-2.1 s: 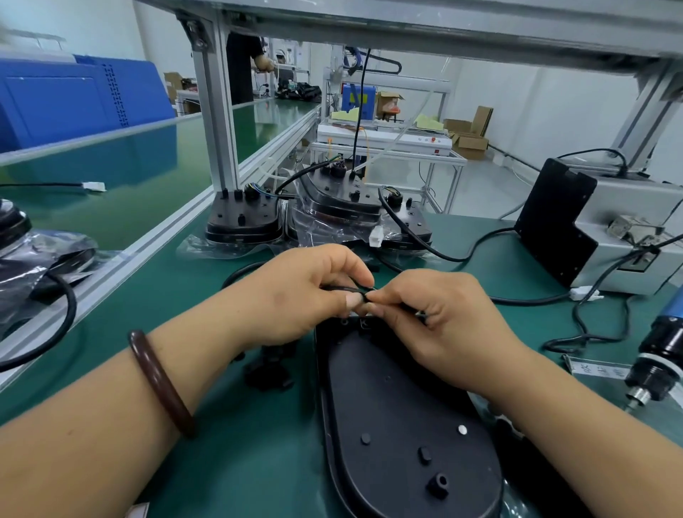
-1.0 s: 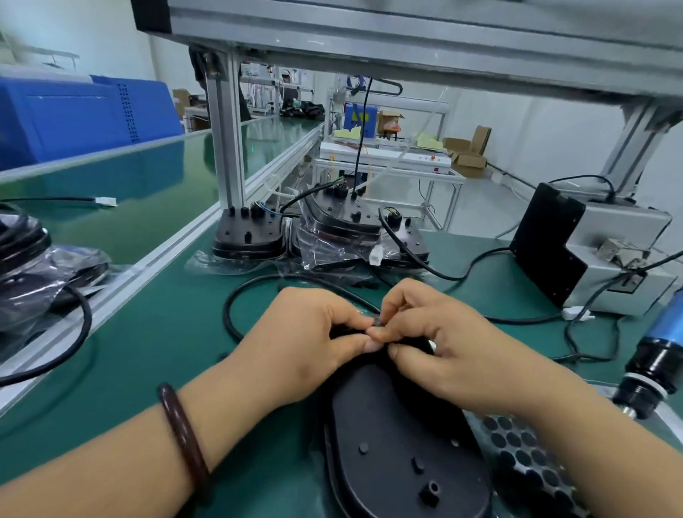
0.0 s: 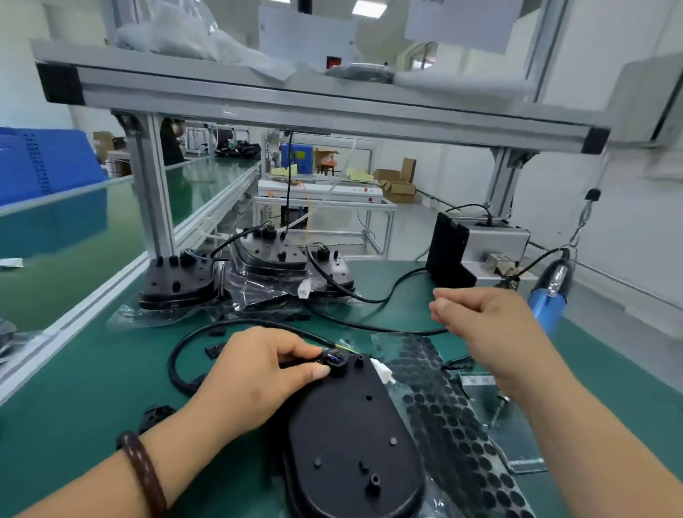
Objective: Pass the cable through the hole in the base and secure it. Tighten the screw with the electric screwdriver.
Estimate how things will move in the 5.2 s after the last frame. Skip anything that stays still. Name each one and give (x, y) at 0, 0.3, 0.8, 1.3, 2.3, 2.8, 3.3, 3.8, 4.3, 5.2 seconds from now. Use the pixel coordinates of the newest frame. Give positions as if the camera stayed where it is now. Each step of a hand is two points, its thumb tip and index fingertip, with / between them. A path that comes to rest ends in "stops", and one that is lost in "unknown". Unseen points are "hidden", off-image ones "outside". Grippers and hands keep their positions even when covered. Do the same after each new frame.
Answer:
blue and black electric screwdriver: (546, 308) (546, 308) (537, 321) (557, 266) (381, 211) (366, 218) (367, 221) (364, 223) (356, 222) (334, 213)
black cable with white connector: (208, 327) (218, 324) (223, 322) (215, 322) (197, 327) stops
left hand: (327, 370)/(325, 356) (327, 376)/(328, 362) (326, 382)/(330, 360) (329, 378)/(329, 368) (328, 370)/(324, 350) (330, 372)/(327, 352) (331, 372)/(329, 348) (332, 372)/(329, 341) (331, 372)/(331, 342) (330, 375)/(327, 355)
right hand: (434, 302)/(427, 291) (478, 287)/(471, 281) (557, 294)/(516, 323) (566, 253)/(534, 257) (348, 194)/(364, 189) (330, 207)/(343, 179) (328, 207)/(344, 176) (324, 208)/(339, 180) (315, 210)/(327, 179) (287, 214)/(296, 178)

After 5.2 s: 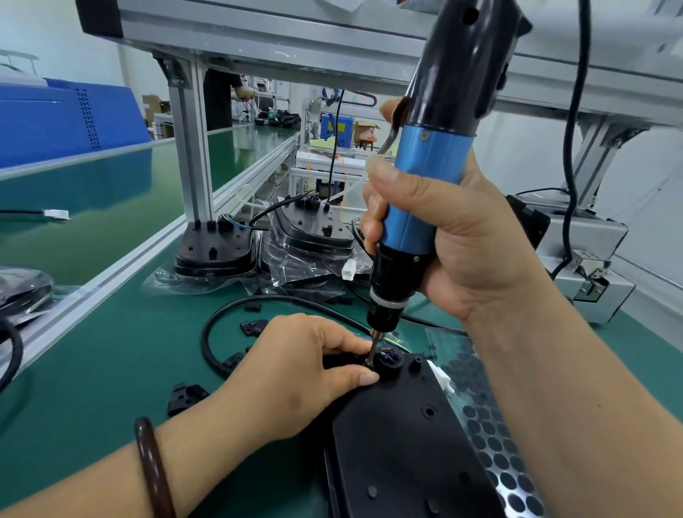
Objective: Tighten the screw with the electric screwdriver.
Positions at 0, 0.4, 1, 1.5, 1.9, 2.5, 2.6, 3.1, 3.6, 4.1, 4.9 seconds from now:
blue and black electric screwdriver: (427, 176) (426, 172) (419, 174) (422, 174) (423, 176) (408, 183) (410, 178) (439, 175) (474, 174) (455, 188) (438, 192)
black cable with white connector: (235, 303) (237, 304) (234, 304) (235, 304) (240, 304) (250, 305) (255, 305) (267, 311) (264, 315) (252, 312) (243, 311)
left hand: (382, 378)/(381, 355) (365, 377)/(381, 346) (369, 372)/(378, 363) (368, 372)/(373, 364) (368, 372)/(382, 351) (364, 373)/(373, 355) (365, 373)/(382, 353) (365, 354)/(390, 343) (369, 357)/(382, 348) (379, 378)/(386, 351) (378, 375)/(379, 351)
right hand: (360, 173)/(369, 130) (359, 173)/(365, 132) (347, 188)/(351, 133) (350, 190)/(352, 123) (353, 184)/(358, 131) (344, 194)/(346, 139) (351, 187)/(355, 139) (392, 160)/(398, 138) (432, 129)/(453, 135) (403, 156)/(423, 148) (386, 166)/(400, 143)

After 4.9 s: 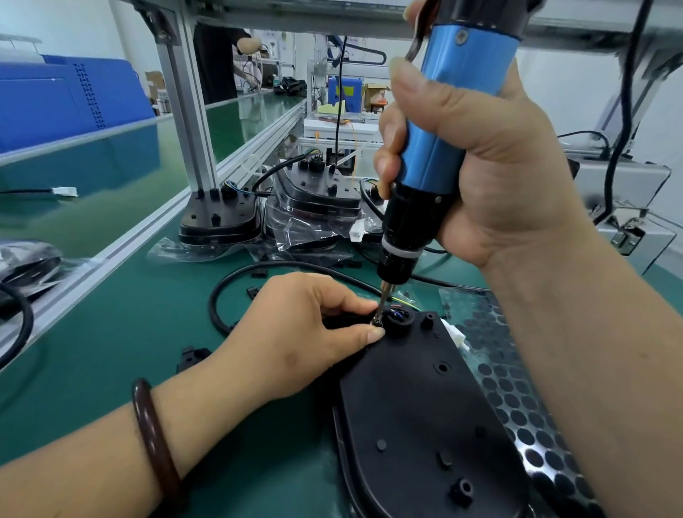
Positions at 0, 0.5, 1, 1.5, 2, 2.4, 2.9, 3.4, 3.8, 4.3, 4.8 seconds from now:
blue and black electric screwdriver: (446, 117) (443, 118) (444, 119) (445, 115) (420, 108) (408, 107) (413, 112) (606, 7) (666, 214) (670, 267) outside
left hand: (386, 334)/(386, 309) (385, 332)/(385, 307) (385, 333)/(387, 312) (385, 334)/(387, 317) (384, 333)/(381, 309) (383, 334)/(381, 310) (382, 337)/(381, 312) (388, 340)/(398, 295) (398, 337)/(412, 308) (401, 340)/(402, 308) (409, 357)/(414, 281)
right hand: (381, 85)/(400, 63) (380, 82)/(400, 61) (377, 82)/(402, 65) (375, 84)/(391, 59) (342, 99)/(350, 57) (329, 116)/(339, 63) (333, 125)/(338, 72) outside (629, 164)/(617, 166) (671, 214)/(627, 232) outside/(669, 225)

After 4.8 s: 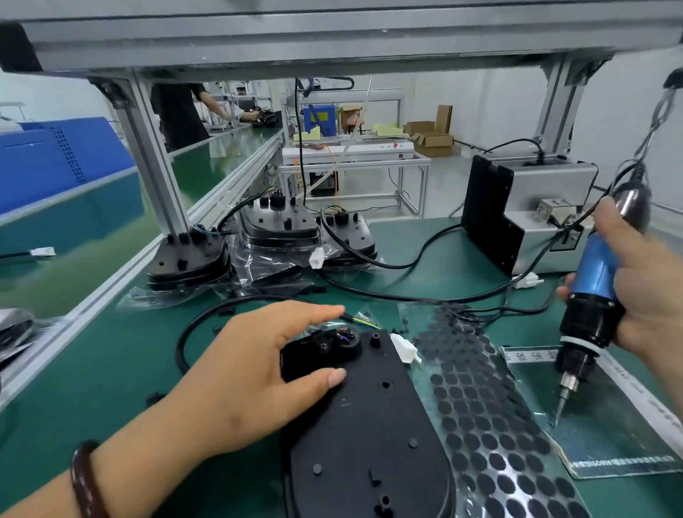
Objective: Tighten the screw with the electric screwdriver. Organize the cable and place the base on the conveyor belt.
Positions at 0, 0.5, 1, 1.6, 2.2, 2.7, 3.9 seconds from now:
blue and black electric screwdriver: (598, 272) (611, 274) (624, 276) stops
clear sheet of black round stickers: (482, 411) (482, 411) (482, 411) (451, 415) (452, 394) (451, 404) (472, 405)
left hand: (347, 379)/(351, 305) (352, 365)/(372, 326) (396, 284)/(402, 267) (411, 334)/(429, 317) (422, 303)/(415, 262) (435, 321)/(423, 267) (393, 299)/(398, 258)
right hand: (611, 195)/(589, 222) (620, 193)/(651, 203) (438, 312)/(425, 320) (445, 333)/(438, 341) (445, 308)/(435, 322) (442, 306)/(435, 327) (447, 285)/(433, 293)

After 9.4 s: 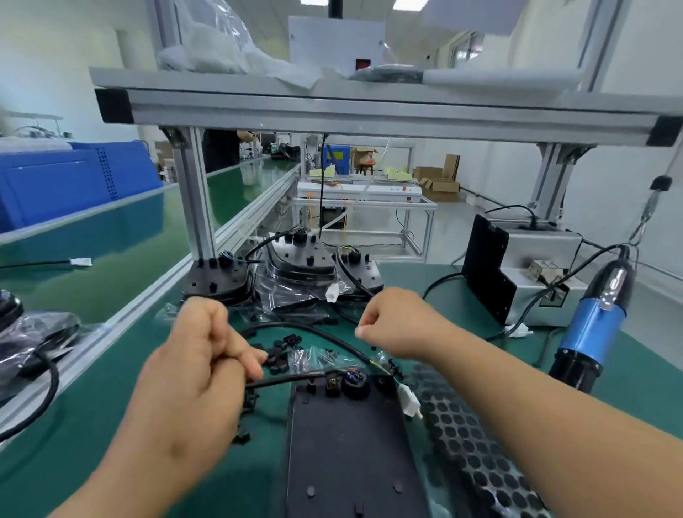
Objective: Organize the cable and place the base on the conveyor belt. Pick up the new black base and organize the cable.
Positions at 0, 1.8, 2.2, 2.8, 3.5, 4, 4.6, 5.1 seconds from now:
black plastic base: (350, 454) hidden hidden (114, 266) (55, 262) (58, 283) (61, 275) (61, 275)
black cable with white connector: (261, 326) hidden hidden (2, 265) (12, 269) (26, 286) (107, 305) (107, 305)

